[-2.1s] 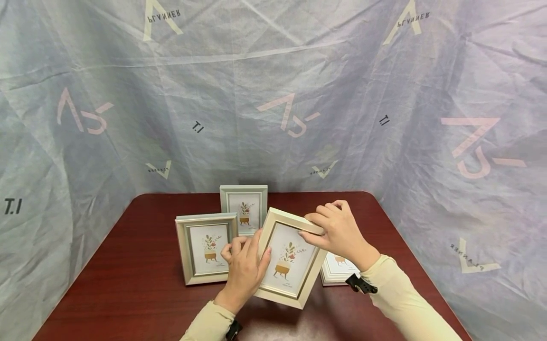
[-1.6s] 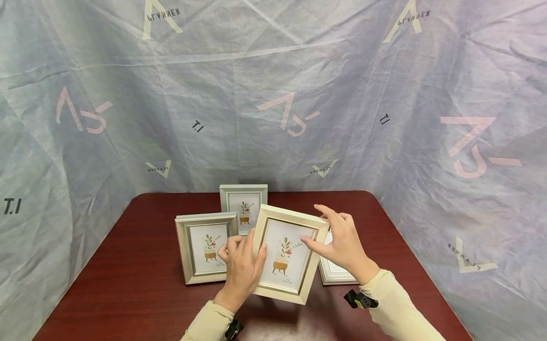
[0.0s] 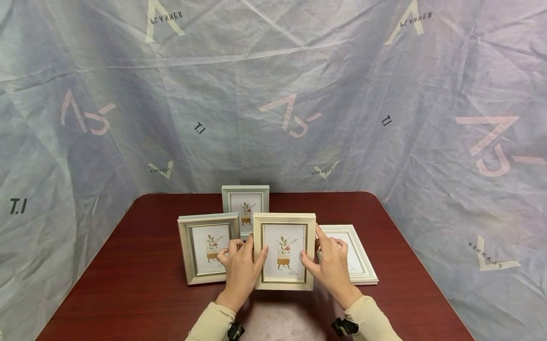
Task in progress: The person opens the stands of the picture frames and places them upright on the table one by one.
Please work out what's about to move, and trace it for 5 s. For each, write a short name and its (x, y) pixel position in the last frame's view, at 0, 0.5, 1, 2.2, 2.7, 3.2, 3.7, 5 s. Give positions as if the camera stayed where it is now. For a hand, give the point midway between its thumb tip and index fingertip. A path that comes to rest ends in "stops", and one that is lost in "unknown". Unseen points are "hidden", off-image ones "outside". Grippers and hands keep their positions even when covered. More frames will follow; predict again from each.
left hand: (262, 241) (260, 244) (257, 246) (257, 247) (255, 246) (255, 250) (256, 252) (260, 260)
right hand: (310, 238) (304, 239) (301, 241) (301, 243) (320, 234) (336, 232) (352, 236) (360, 248)

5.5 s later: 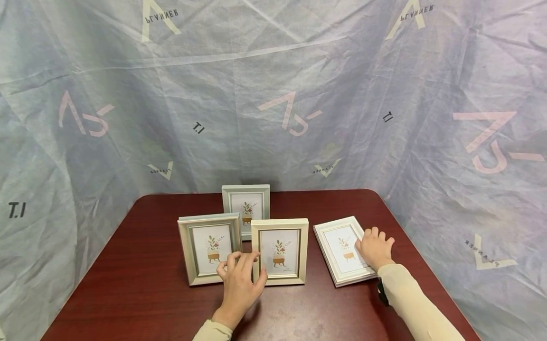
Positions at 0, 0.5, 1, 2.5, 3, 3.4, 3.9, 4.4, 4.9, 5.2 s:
white picture frame: (346, 250) (349, 247) (353, 247) (354, 230) (352, 229) (357, 234) (354, 237) (352, 244) (350, 248) (348, 250)
left hand: (262, 263) (262, 264) (262, 265) (264, 264) (264, 263) (269, 263) (285, 262) (297, 258) (312, 245) (325, 243)
right hand: (365, 240) (366, 234) (366, 231) (360, 217) (363, 221) (369, 223) (372, 230) (371, 238) (369, 241) (368, 242)

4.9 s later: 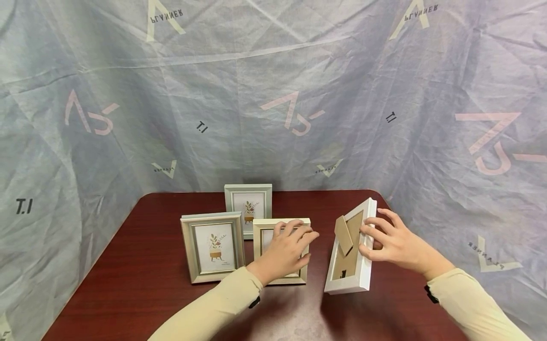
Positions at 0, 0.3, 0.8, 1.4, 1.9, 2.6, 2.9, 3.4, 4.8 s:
white picture frame: (351, 247) (349, 249) (347, 252) (346, 253) (346, 253) (347, 250) (345, 249) (345, 240) (354, 221)
left hand: (314, 245) (327, 242) (337, 235) (340, 239) (340, 241) (333, 235) (331, 234) (333, 227) (309, 210)
right hand: (371, 241) (369, 242) (366, 245) (366, 246) (367, 244) (369, 241) (367, 241) (368, 232) (379, 212)

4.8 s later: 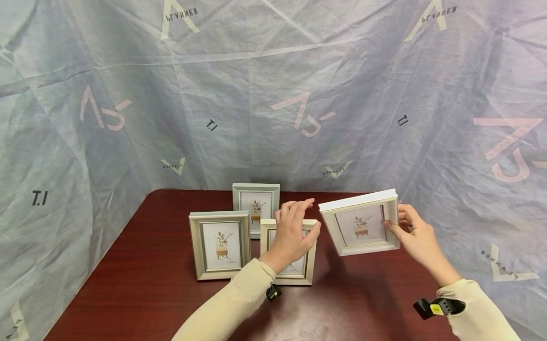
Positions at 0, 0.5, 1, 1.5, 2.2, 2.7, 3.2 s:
white picture frame: (362, 224) (363, 228) (361, 236) (361, 247) (359, 254) (357, 258) (356, 258)
left hand: (318, 212) (329, 227) (332, 237) (334, 250) (332, 260) (332, 267) unknown
right hand: (389, 216) (386, 220) (385, 228) (383, 240) (380, 248) (378, 251) (377, 253)

